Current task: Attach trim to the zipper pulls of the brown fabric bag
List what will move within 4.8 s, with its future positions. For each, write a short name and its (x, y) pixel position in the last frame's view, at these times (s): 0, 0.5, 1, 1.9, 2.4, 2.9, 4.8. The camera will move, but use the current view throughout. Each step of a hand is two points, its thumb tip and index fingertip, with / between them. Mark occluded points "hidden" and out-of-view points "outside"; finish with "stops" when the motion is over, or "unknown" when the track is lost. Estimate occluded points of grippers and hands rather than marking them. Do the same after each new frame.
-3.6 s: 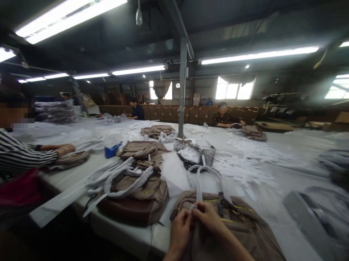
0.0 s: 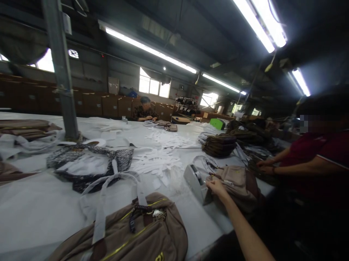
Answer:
brown fabric bag with gold zippers and charm: (131, 238) (131, 238) (126, 260) (133, 260) (125, 247) (128, 251) (142, 207)
right hand: (206, 182)/(208, 188) (211, 190)/(210, 194) (184, 210)/(182, 213) outside outside outside unknown

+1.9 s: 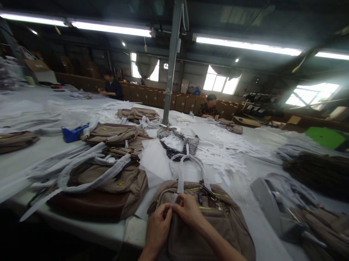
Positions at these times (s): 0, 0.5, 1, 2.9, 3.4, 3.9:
brown fabric bag with gold zippers and charm: (199, 223) (194, 210) (196, 214) (208, 190) (208, 190) (199, 218)
small white trim piece: (174, 199) (175, 200) (173, 200) hidden hidden (182, 200)

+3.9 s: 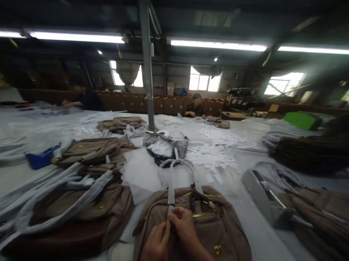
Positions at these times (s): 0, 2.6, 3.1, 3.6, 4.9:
brown fabric bag with gold zippers and charm: (194, 226) (188, 211) (188, 211) (185, 224) (192, 219)
small white trim piece: (171, 212) (160, 214) stops
small white trim piece: hidden hidden hidden (201, 177) (150, 198)
right hand: (167, 214)/(169, 218) (245, 173)/(243, 172) (211, 179)/(210, 178) (200, 179)/(202, 184) (148, 197)/(148, 198)

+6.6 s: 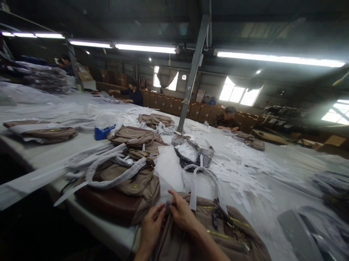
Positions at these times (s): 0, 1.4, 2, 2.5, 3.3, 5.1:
left hand: (166, 209)/(165, 205) (165, 212)/(165, 213) (165, 213)/(166, 211) (165, 212)/(165, 211) (167, 214)/(167, 213) unknown
right hand: (173, 208)/(169, 191) (170, 211)/(164, 209) (170, 211)/(167, 213) (172, 209)/(168, 212) (169, 207)/(171, 209) outside

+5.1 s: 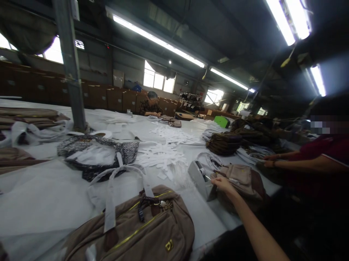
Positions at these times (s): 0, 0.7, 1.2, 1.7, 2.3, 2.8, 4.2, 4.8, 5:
brown fabric bag with gold zippers and charm: (136, 231) (136, 231) (140, 240) (140, 234) (141, 230) (142, 229) (139, 233) (141, 232) (141, 231)
right hand: (212, 180)/(211, 184) (216, 188)/(215, 193) (179, 208)/(178, 207) outside outside outside outside outside outside

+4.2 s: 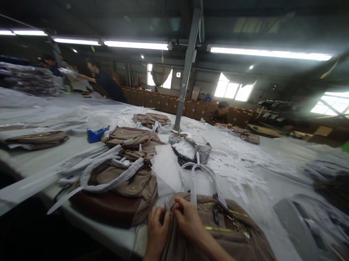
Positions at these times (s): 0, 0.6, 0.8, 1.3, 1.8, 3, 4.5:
brown fabric bag with gold zippers and charm: (213, 232) (214, 232) (214, 232) (212, 239) (210, 237) (200, 243) (197, 234)
small white trim piece: (167, 207) (171, 207) (173, 206) (172, 206) (174, 201) (166, 196) (166, 196)
left hand: (167, 212)/(167, 216) (169, 213)/(171, 217) (169, 213)/(170, 215) (168, 215)/(169, 213) (172, 219)/(173, 214) (169, 214)/(166, 200) (226, 225)/(220, 219)
right hand: (178, 211)/(172, 202) (173, 211)/(170, 213) (173, 211)/(172, 212) (173, 210)/(172, 211) (174, 207)/(172, 208) (241, 225)/(240, 217) (233, 227)/(230, 223)

